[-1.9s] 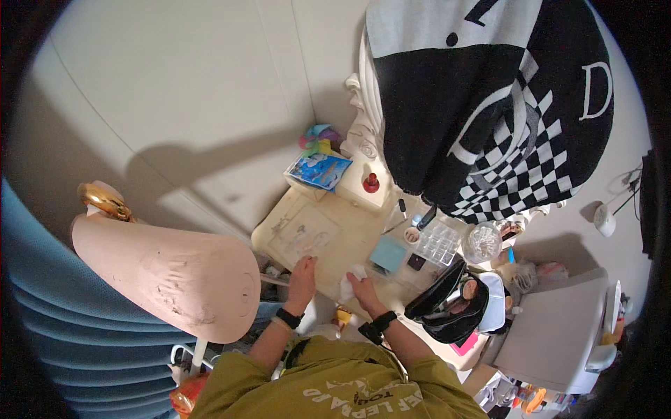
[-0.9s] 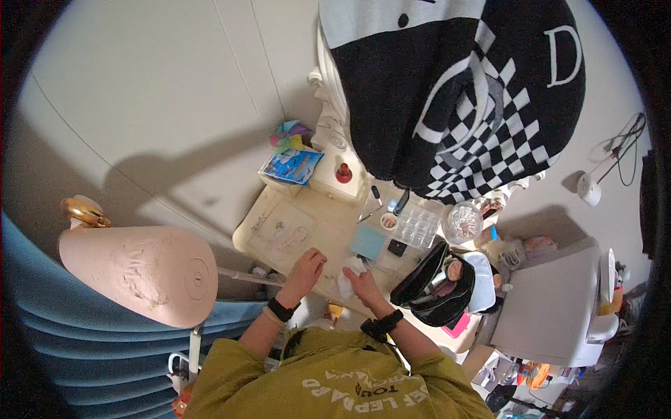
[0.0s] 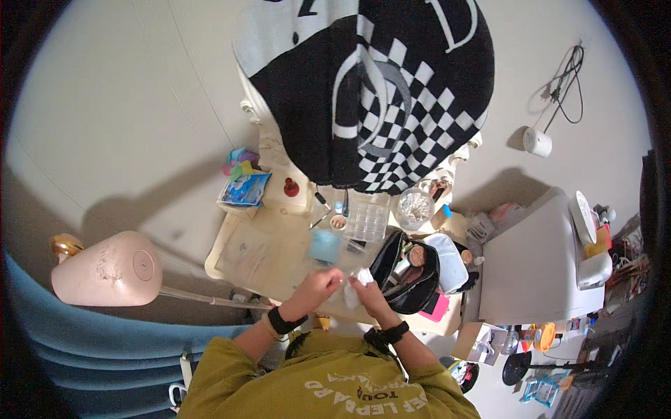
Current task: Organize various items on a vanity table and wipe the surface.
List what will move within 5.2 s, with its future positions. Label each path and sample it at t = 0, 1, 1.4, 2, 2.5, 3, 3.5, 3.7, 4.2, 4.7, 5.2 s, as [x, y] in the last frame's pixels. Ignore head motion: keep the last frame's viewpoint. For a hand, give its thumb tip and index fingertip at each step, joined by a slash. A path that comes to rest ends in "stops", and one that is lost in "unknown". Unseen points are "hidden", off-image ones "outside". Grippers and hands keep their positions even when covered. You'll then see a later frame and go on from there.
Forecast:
white wipe: [356, 285] [411, 306] [397, 302] [379, 300] [375, 300] [373, 301] [369, 304] [361, 307] [342, 303] [306, 298] [313, 286]
clear plastic organizer case: [246, 257] [246, 257] [246, 257] [236, 253] [235, 250] [237, 251] [234, 251] stops
clear drawer for hair ties and trinkets: [246, 259] [246, 259] [246, 259] [237, 255] [235, 252] [238, 253] [234, 253] stops
empty clear plastic tray: [338, 267] [383, 282] [367, 278] [352, 279] [346, 280] [341, 281] [335, 287] [328, 293] [316, 311] hidden hidden
thin metal beauty tool: hidden hidden hidden hidden hidden hidden hidden hidden [249, 260] [257, 283] [266, 279]
left hand: [339, 284]/[338, 280] [327, 227]/[320, 226] [263, 275]/[266, 278] [242, 274]/[251, 277] [252, 268]/[251, 267] [242, 263]/[236, 263] [242, 262]/[246, 265] [252, 264]/[250, 267] [241, 265]/[244, 267] [243, 284]/[246, 287] [256, 275]/[258, 279]
right hand: [350, 279]/[350, 285] [405, 301]/[404, 299] [392, 296]/[389, 300] [376, 294]/[375, 293] [369, 296]/[370, 294] [367, 297]/[368, 296] [363, 302]/[362, 298] [356, 305]/[355, 302] [335, 309]/[351, 317] [299, 295]/[311, 294] [306, 285]/[316, 275]

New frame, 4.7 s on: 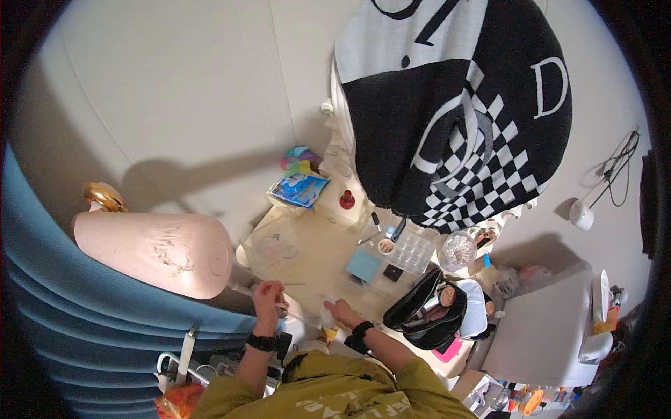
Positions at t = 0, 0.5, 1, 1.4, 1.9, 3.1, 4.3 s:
white wipe: [328, 308] [340, 299] [377, 316] [402, 340] [431, 321] [438, 330] [439, 345]
thin metal beauty tool: [290, 284] [302, 282] [368, 300] [400, 307] hidden hidden [448, 318]
left hand: [276, 281]/[278, 285] [293, 276]/[294, 280] [374, 301]/[371, 301] [397, 293]/[398, 299] [418, 318]/[429, 309] [448, 306]/[453, 304] [446, 307]/[450, 310]
right hand: [323, 304]/[333, 306] [333, 296]/[345, 289] [371, 317]/[376, 303] [402, 338]/[400, 329] [434, 312]/[429, 309] [445, 313]/[438, 314] [441, 339]/[445, 327]

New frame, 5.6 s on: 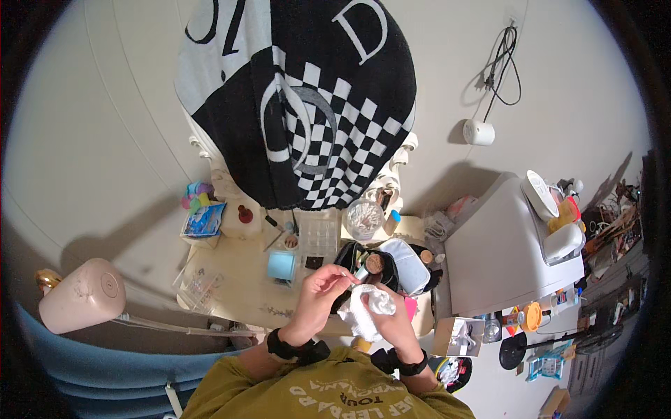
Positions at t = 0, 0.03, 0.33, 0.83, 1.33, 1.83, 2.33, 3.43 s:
white wipe: [367, 308] [367, 308] [358, 309] [356, 299] [347, 296] [339, 304] [351, 301] [321, 299]
thin metal beauty tool: [353, 282] [354, 282] [350, 284] [321, 265] [298, 250] [280, 237] [280, 236] hidden
left hand: [351, 282]/[352, 280] [350, 281]/[351, 279] [348, 278]/[350, 278] [344, 274]/[345, 273] [340, 274]/[344, 276] [283, 248]/[286, 252] [283, 245]/[284, 232] [225, 302]/[231, 302]
right hand: [362, 300]/[364, 296] [362, 299]/[364, 297] [359, 301]/[359, 294] [352, 295]/[354, 286] [348, 292]/[352, 286] [340, 306]/[337, 295] [353, 301]/[348, 293] [317, 298]/[317, 294]

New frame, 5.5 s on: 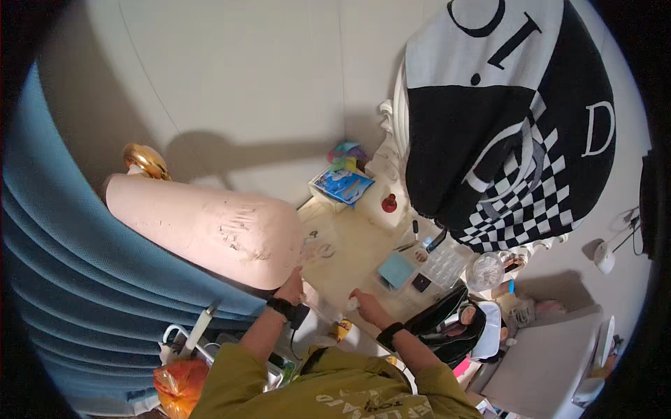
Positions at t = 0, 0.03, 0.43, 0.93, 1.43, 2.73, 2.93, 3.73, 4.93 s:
white wipe: [351, 305] [351, 304] [349, 295] [347, 293] [359, 298] [379, 334] [383, 343] hidden hidden
clear plastic organizer case: [317, 244] [316, 243] [311, 239] [302, 239] [302, 241] [308, 238] [340, 272] outside outside
clear drawer for hair ties and trinkets: [317, 248] [316, 247] [310, 242] [304, 242] [304, 244] [312, 241] [343, 277] outside outside
left hand: [300, 271]/[301, 276] [301, 269]/[302, 272] [306, 263]/[303, 257] [295, 271]/[291, 267] [283, 265]/[287, 266] [289, 264]/[293, 262] [308, 294]/[314, 291] outside outside
right hand: [357, 305]/[353, 297] [358, 305]/[353, 297] [351, 297]/[351, 289] [351, 296]/[350, 285] [361, 304]/[364, 287] [372, 340]/[377, 327] [372, 347]/[376, 336] outside outside

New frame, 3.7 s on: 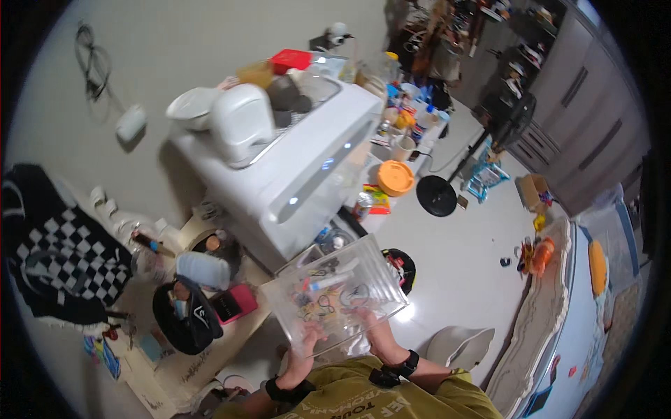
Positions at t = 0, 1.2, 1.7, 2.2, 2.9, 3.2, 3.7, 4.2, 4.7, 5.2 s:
white wipe: hidden hidden hidden hidden [469, 279] [474, 290] [478, 287] [442, 290] [413, 280] [424, 283]
clear plastic organizer case: [333, 295] [397, 328] [423, 298] [432, 284] [410, 284] [415, 279] [403, 280] [373, 299] [357, 314] [374, 307]
clear drawer for hair ties and trinkets: [335, 296] [398, 329] [424, 298] [430, 286] [441, 285] [446, 286] [449, 281] [424, 279] [405, 273] [420, 275]
left hand: [313, 333]/[315, 325] [367, 299]/[401, 321] [398, 281]/[430, 283] [407, 265]/[431, 270] [383, 261]/[410, 257] [395, 261]/[414, 255] [385, 261]/[407, 257] [356, 278]/[377, 273] [329, 299]/[363, 289] [349, 290]/[375, 284]
right hand: [361, 310]/[355, 304] [424, 330]/[415, 323] [445, 291]/[436, 276] [455, 274]/[448, 266] [463, 275]/[455, 265] [469, 275]/[460, 264] [474, 274]/[466, 271] [442, 280]/[442, 275] [413, 279]/[418, 276] [425, 278]/[433, 276]

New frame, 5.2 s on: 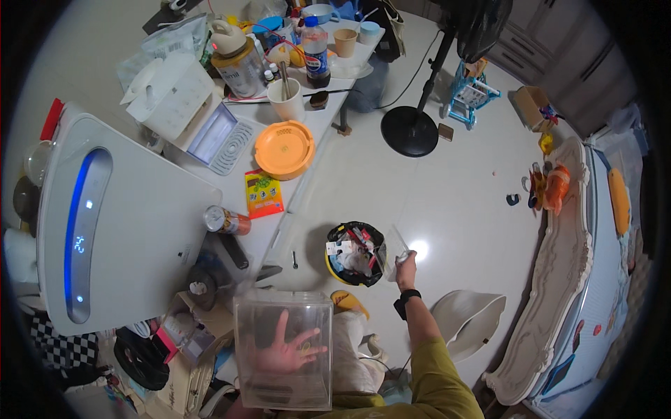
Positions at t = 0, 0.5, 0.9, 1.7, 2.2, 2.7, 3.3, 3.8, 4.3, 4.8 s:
white wipe: [396, 265] [445, 294] [422, 373] [428, 299] [415, 292] [413, 286] [409, 278] [194, 392] [154, 404] [159, 416]
clear plastic organizer case: [284, 349] [285, 339] [316, 322] [329, 273] [346, 255] [341, 251] [207, 367] outside outside outside
clear drawer for hair ties and trinkets: [390, 255] [426, 280] [385, 377] hidden hidden hidden [361, 275] [192, 402] [161, 416] outside
left hand: [244, 332]/[286, 315] [242, 331]/[285, 305] [249, 316]/[302, 291] [268, 271]/[312, 248] [291, 253]/[322, 236] [293, 248]/[323, 231] [166, 386]/[190, 338] outside outside outside
right hand: [397, 258]/[408, 252] [452, 276]/[443, 261] [428, 374]/[383, 345] [379, 300]/[353, 279] [373, 293]/[353, 277] [390, 282]/[382, 258] [393, 247]/[374, 213] [169, 391]/[152, 367] [140, 402]/[128, 386] [148, 418]/[144, 404]

